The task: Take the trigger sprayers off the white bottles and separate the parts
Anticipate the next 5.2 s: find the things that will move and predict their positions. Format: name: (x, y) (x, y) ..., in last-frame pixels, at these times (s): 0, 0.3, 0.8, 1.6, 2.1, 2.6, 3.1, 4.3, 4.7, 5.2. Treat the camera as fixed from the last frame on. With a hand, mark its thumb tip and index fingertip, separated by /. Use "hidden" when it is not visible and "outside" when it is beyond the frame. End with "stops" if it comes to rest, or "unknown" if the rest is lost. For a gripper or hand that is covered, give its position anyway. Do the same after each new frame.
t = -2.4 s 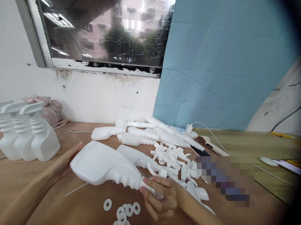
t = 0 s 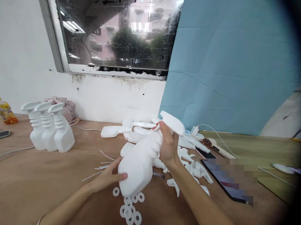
white plastic bottle: (140, 164) (124, 149) (76, 137) (74, 132) stops
white trigger sprayer: (171, 124) (140, 121) (71, 111) (69, 108) stops
white trigger sprayer: hidden hidden hidden hidden hidden (172, 168) (172, 169) (125, 178) stops
white ring washer: (116, 191) (116, 191) (116, 191) (116, 191) (116, 191) (116, 191) (116, 190) (129, 176) stops
left hand: (126, 176)/(130, 161) (126, 171)/(119, 148) (77, 144)/(72, 137) (148, 164)/(147, 157) (216, 196)/(211, 191) (157, 211)/(156, 208) (116, 189)/(119, 192) (129, 172)/(128, 172) (127, 182)/(126, 180) (127, 182)/(129, 179)
right hand: (161, 121)/(155, 128) (130, 118)/(132, 122) (111, 143)/(116, 128) (124, 134)/(123, 133) (133, 131)/(135, 129) (164, 146)/(161, 143) (174, 170)/(171, 168) (124, 188)/(125, 173) (129, 184)/(129, 180) (130, 182)/(128, 180)

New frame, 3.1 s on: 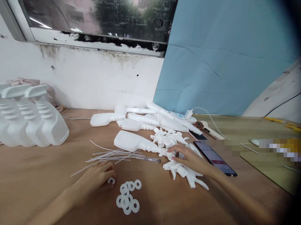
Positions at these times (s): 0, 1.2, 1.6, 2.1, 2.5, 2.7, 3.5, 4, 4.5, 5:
white trigger sprayer: (169, 154) (120, 171) (119, 169) (121, 168) (121, 169) (121, 168) (124, 169) (121, 165) stops
white ring washer: (111, 181) (125, 167) (123, 165) (123, 166) (123, 167) (124, 166) (123, 167) hidden hidden hidden
thin white dip tube: hidden hidden hidden hidden hidden hidden hidden (128, 135) (134, 127) (129, 129)
left hand: (111, 181)/(114, 183) (125, 163)/(124, 163) (123, 174)/(122, 172) (122, 175)/(125, 170) (122, 173)/(123, 171) (122, 172)/(123, 170) (124, 173)/(123, 168) (122, 169)/(118, 163) stops
right hand: (172, 156)/(168, 154) (120, 181)/(120, 164) (125, 175)/(125, 171) (126, 173)/(124, 172) (124, 175)/(124, 169) (124, 173)/(123, 168) (127, 152)/(127, 155) (129, 134)/(126, 134) (135, 126)/(132, 127) (122, 138)/(123, 136)

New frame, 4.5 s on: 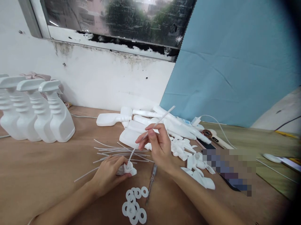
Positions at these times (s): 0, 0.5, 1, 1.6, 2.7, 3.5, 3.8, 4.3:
white plastic bottle: (130, 138) (130, 138) (130, 138) (130, 138) (130, 138) (130, 138) (130, 138) (144, 142)
white trigger sprayer: (129, 169) (129, 169) (129, 169) (129, 169) (125, 169) (180, 182) (297, 205) (297, 200)
thin white dip tube: (150, 130) (142, 132) (154, 133) (145, 148) (113, 141) (182, 153) (220, 160) (203, 168)
left hand: (130, 173)/(127, 167) (129, 172)/(127, 168) (129, 173)/(128, 167) (129, 173)/(129, 166) (130, 174)/(128, 169) (189, 170)/(180, 169) (175, 160)/(176, 159) (141, 148)/(137, 134)
right hand: (151, 130)/(147, 131) (135, 141)/(135, 139) (132, 157)/(132, 153) (131, 160)/(128, 160) (131, 166)/(137, 172) (179, 178)/(178, 175) (287, 206)/(294, 197) (300, 203)/(289, 199)

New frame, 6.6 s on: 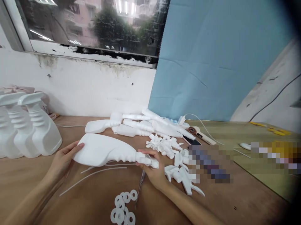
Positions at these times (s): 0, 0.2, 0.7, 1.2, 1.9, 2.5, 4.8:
white plastic bottle: (103, 151) (107, 145) (105, 150) (100, 159) (107, 161) (110, 156) (63, 132)
white trigger sprayer: (148, 161) (152, 154) (153, 152) (151, 154) (150, 149) (153, 129) (53, 100)
left hand: (84, 142)/(86, 140) (86, 148)/(82, 139) (84, 145)/(85, 138) (83, 142)/(92, 145) (89, 172)/(96, 146) (92, 167)/(99, 144) (110, 178)/(113, 179)
right hand: (138, 164)/(143, 155) (141, 155)/(143, 153) (142, 152)/(143, 153) (140, 157)/(142, 152) (142, 149)/(143, 154) (148, 131)/(145, 128) (167, 150)/(158, 143)

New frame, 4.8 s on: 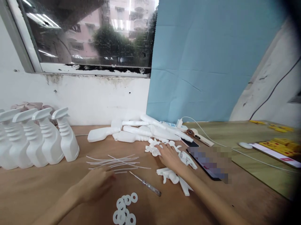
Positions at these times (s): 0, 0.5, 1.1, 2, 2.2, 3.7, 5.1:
white trigger sprayer: (153, 149) (150, 183) (141, 199) (121, 171) (121, 170) (117, 178) (118, 177)
white ring washer: hidden (120, 197) (120, 193) (115, 187) (113, 178) (116, 175) (115, 175)
left hand: (111, 182)/(114, 183) (125, 205)/(125, 197) (119, 201)/(122, 191) (118, 183)/(115, 188) (115, 173)/(112, 180) (116, 182)/(114, 180) (115, 181)/(116, 177)
right hand: (164, 154)/(156, 147) (148, 148)/(145, 149) (140, 215)/(141, 191) (126, 177)/(119, 165) (125, 176)/(119, 163) (117, 184)/(115, 178) (130, 167)/(129, 165)

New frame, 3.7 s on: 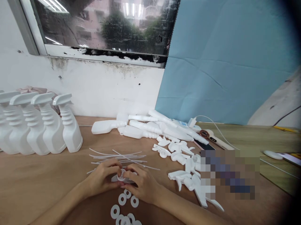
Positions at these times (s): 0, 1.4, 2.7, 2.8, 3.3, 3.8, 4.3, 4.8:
thin white dip tube: hidden (119, 159) (133, 140) (132, 142) (131, 145) (117, 153) (120, 146) (120, 145)
left hand: (122, 183)/(120, 180) (121, 181)/(122, 177) (121, 178)/(121, 172) (122, 178)/(121, 173) (122, 178)/(120, 172) (123, 178)/(118, 175) (121, 174)/(120, 170) (120, 175)/(121, 171)
right hand: (123, 185)/(121, 177) (137, 165)/(136, 163) (127, 148)/(125, 152) (124, 153)/(123, 154) (122, 166)/(120, 167) (124, 172)/(118, 170) (146, 149)/(145, 140) (144, 136)/(141, 130)

